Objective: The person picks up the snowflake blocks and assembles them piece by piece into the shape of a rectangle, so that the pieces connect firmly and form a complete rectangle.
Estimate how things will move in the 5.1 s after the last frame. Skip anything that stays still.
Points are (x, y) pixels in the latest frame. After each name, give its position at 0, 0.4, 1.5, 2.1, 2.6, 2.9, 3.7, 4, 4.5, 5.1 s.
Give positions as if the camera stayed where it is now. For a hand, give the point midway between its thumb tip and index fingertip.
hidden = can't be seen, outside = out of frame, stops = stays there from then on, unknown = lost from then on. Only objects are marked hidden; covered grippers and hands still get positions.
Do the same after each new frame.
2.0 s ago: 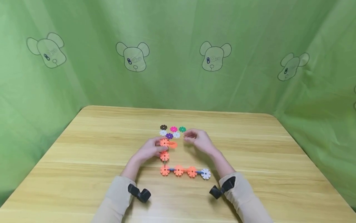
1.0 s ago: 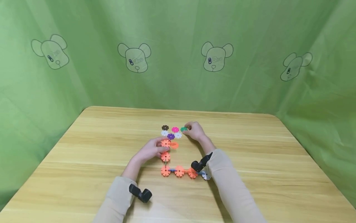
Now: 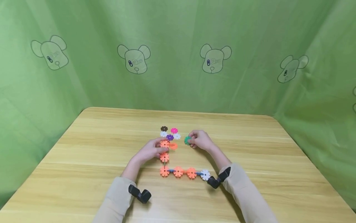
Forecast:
green snowflake block: (187, 141) (183, 143) (178, 144) (178, 144) (179, 145) (179, 145) (176, 147) (173, 146) stops
right hand: (196, 139) (192, 142) (186, 143) (186, 144) (187, 145) (186, 145) (184, 146) (188, 143) (192, 133) (185, 135)

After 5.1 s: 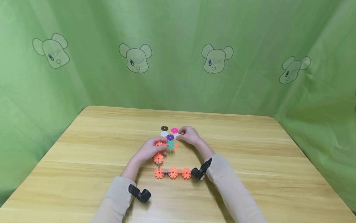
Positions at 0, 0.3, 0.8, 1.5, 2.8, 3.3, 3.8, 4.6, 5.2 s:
green snowflake block: (171, 145) (171, 145) (171, 145) (171, 144) (172, 146) (171, 146) (169, 148) (163, 149) (161, 148)
white snowflake block: (177, 136) (177, 135) (182, 137) (183, 143) (178, 145) (178, 146) (174, 146) (168, 147) (167, 146)
right hand: (186, 135) (186, 136) (191, 135) (191, 142) (187, 147) (186, 147) (185, 147) (186, 144) (182, 144)

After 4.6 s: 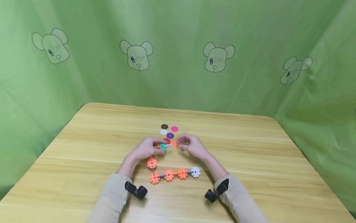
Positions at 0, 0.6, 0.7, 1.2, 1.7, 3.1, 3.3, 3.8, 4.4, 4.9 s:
mostly orange snowflake block assembly: (169, 175) (168, 174) (168, 174) (169, 175) (172, 174) (173, 174) (176, 174) (181, 174) (183, 175) (177, 179)
green snowflake block: (163, 147) (161, 147) (161, 147) (162, 147) (164, 147) (163, 145) (164, 145) (166, 152) (164, 155) (161, 156)
left hand: (175, 147) (173, 146) (174, 147) (174, 147) (176, 146) (178, 145) (179, 144) (180, 142) (181, 144) (179, 145)
right hand: (186, 143) (181, 143) (182, 143) (186, 145) (186, 144) (182, 144) (183, 141) (183, 142) (183, 144) (189, 136)

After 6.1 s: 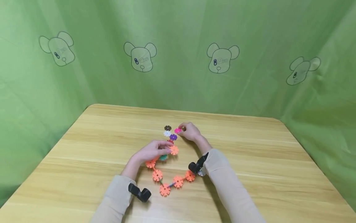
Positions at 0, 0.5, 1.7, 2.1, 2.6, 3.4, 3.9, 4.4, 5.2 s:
pink snowflake block: (178, 131) (181, 133) (185, 147) (185, 148) (185, 149) (185, 149) stops
right hand: (187, 130) (191, 133) (193, 147) (194, 148) stops

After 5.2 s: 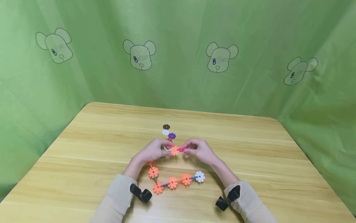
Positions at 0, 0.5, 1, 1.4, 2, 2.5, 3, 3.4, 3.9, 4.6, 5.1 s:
purple snowflake block: (172, 136) (172, 136) (172, 136) (172, 136) (177, 134) (185, 138) (189, 141) (188, 143) (187, 145) stops
right hand: (192, 149) (194, 137) (184, 132) (180, 134) (185, 135) (193, 137) (197, 140) (197, 142) (195, 144) stops

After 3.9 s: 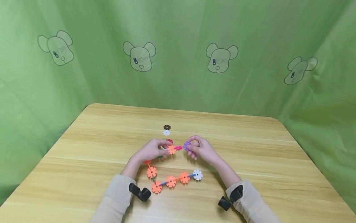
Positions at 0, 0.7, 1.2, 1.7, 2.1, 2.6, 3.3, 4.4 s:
mostly orange snowflake block assembly: (171, 181) (172, 182) (172, 182) (176, 183) (180, 184) (180, 186) (182, 180) (179, 174)
green snowflake block: hidden hidden hidden hidden (162, 161) (159, 164) (156, 164) (153, 164)
white snowflake block: hidden hidden hidden hidden hidden (164, 160) (161, 158) (156, 157)
orange snowflake block: (172, 149) (172, 149) (173, 149) (173, 150) (173, 153) (170, 156) (166, 154) (159, 152)
purple snowflake block: (187, 146) (185, 146) (185, 146) (184, 145) (182, 145) (178, 146) (170, 142) (163, 140)
left hand: (180, 148) (181, 148) (182, 148) (184, 148) (186, 146) (186, 145) (179, 141) (172, 141)
right hand: (195, 144) (193, 144) (193, 145) (192, 143) (191, 144) (189, 145) (196, 138) (177, 140)

